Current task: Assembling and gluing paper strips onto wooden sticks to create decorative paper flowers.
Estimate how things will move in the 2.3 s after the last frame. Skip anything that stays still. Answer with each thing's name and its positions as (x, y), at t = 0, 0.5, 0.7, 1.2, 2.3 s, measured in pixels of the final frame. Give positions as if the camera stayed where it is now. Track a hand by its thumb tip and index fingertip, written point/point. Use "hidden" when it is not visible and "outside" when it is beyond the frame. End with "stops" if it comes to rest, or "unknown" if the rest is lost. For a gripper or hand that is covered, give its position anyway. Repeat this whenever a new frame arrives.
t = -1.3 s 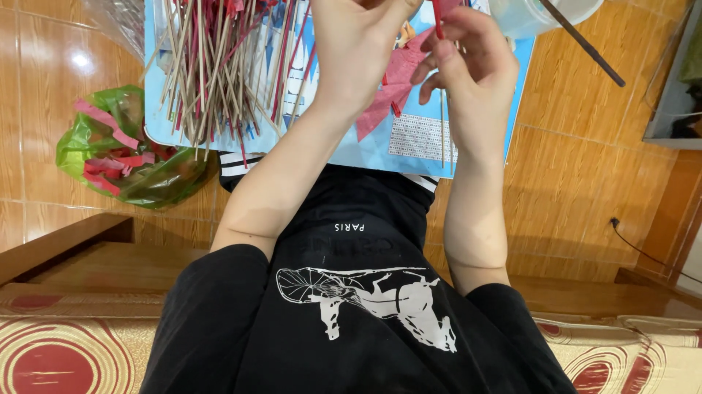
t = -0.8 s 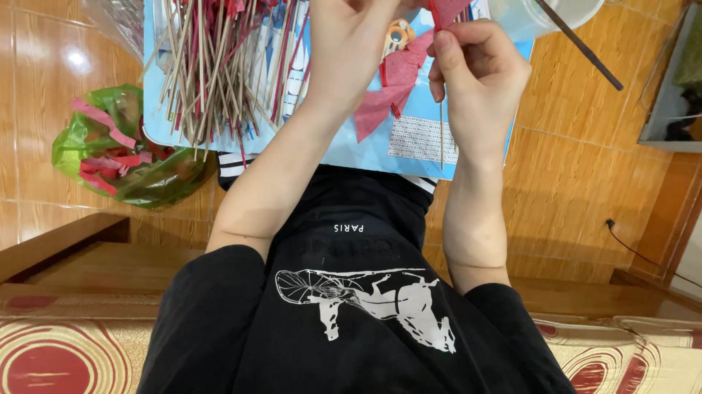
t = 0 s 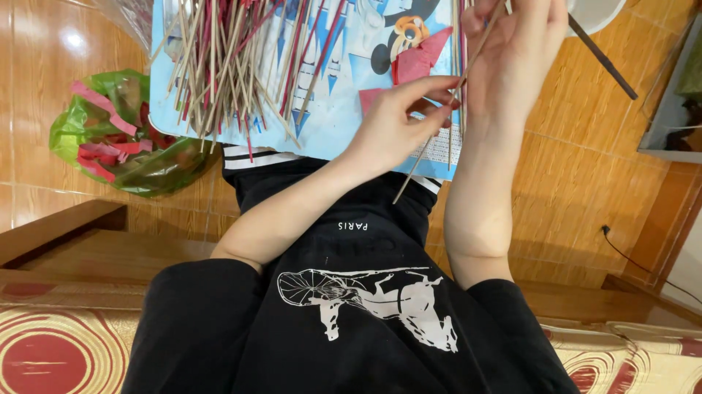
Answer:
red paper strip: (372, 101) (372, 101) (372, 101) (400, 106) (518, 37)
right hand: outside (485, 52)/(486, 51) (456, 82)/(462, 81) (479, 81)/(486, 81) (522, 82)/(518, 73)

